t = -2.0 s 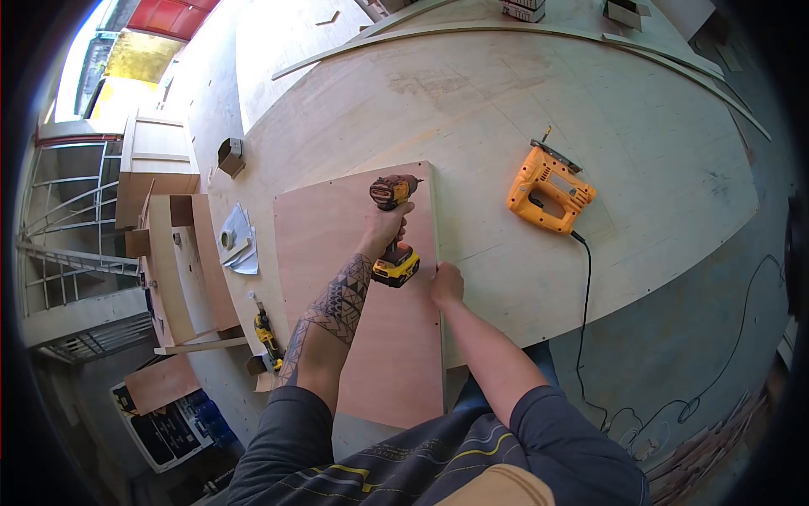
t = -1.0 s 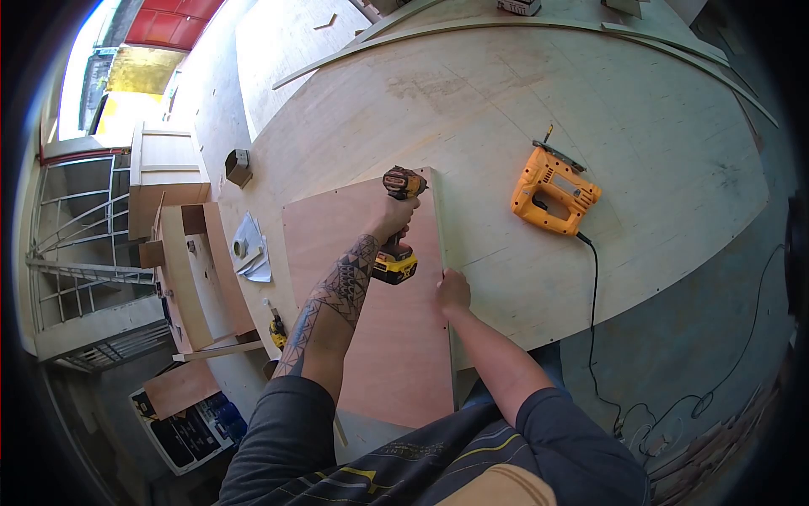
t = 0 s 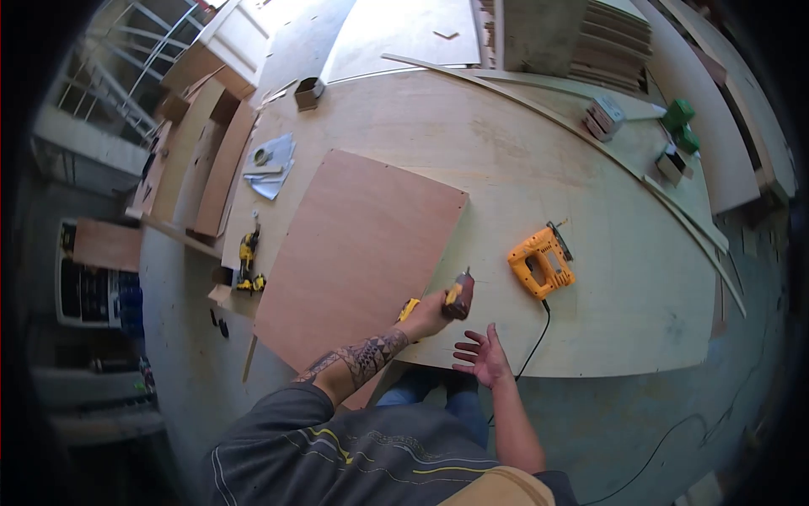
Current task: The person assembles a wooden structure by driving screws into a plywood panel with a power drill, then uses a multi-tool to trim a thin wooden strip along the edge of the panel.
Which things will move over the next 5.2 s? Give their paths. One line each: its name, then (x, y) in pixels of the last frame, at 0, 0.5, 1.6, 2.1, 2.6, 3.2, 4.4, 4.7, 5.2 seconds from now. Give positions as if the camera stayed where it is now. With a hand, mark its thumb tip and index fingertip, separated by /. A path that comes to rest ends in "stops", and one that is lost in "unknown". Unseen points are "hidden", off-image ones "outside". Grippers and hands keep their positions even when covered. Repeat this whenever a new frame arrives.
yellow and black cordless drill: (442, 301) (471, 363) (488, 346) stops
yellow oscillating multi-tool: (248, 257) (248, 257) (248, 257) (248, 257) (248, 257) (248, 257) (288, 393) (371, 469) (382, 455)
left hand: (457, 313)/(454, 296) (397, 394)/(391, 374) outside outside (348, 483)/(350, 480) (261, 319)/(250, 308) (293, 392)/(270, 387) (378, 470)/(351, 464) (387, 459)/(361, 454)
right hand: (486, 325)/(465, 335) (466, 357)/(474, 356) (393, 431)/(404, 425) (389, 429)/(398, 422) (376, 369)/(388, 352) (338, 324)/(360, 276) (342, 324)/(358, 276) (369, 374)/(366, 329) (371, 378)/(365, 331)

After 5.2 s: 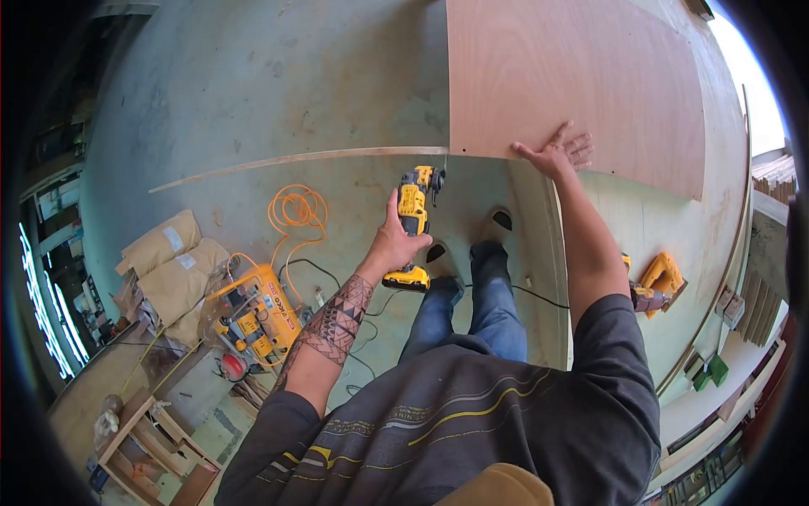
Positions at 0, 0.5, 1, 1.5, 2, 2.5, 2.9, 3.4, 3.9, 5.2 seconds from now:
yellow oscillating multi-tool: (413, 221) (416, 224) (414, 220) (418, 218) (418, 212) (417, 206) (414, 196) (384, 216) (360, 149) outside
long thin wooden strip: (297, 157) (297, 157) (297, 157) (297, 157) (297, 157) (297, 157) (307, 149) (418, 131) stops
left hand: (427, 239)/(392, 194) (430, 239)/(393, 192) (427, 234)/(395, 189) (430, 229)/(395, 184) (430, 225)/(394, 183) (428, 217)/(393, 176) (428, 200)/(392, 163) (408, 216)/(386, 205) (386, 149)/(362, 146) outside

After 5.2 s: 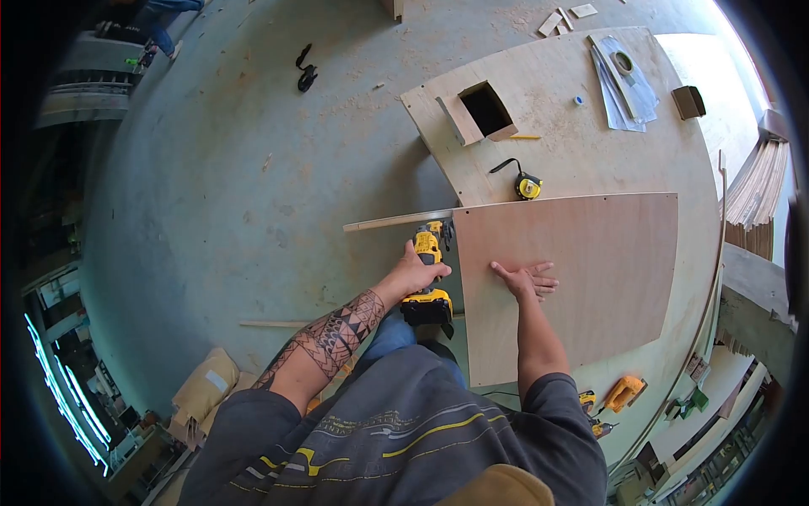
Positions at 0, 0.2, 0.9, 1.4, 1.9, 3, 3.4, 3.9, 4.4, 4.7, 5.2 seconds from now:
plywood panel with edge strips: (569, 281) (569, 281) (569, 281) (569, 281) (569, 281) (569, 281) (569, 281) (569, 281) (580, 300) (578, 286) (442, 270)
yellow oscillating multi-tool: (429, 268) (427, 266) (426, 255) (407, 230) (385, 271) (564, 371) (570, 365) (567, 374) stops
left hand: (446, 270)/(408, 243) (446, 267)/(408, 242) (446, 251)/(413, 239) (430, 222)/(418, 230) (396, 300)/(370, 246) (447, 406)/(456, 378) (266, 395)/(258, 390) (337, 377)/(327, 356) (480, 372)/(478, 364) (447, 344)/(461, 351) (235, 265)/(250, 279)

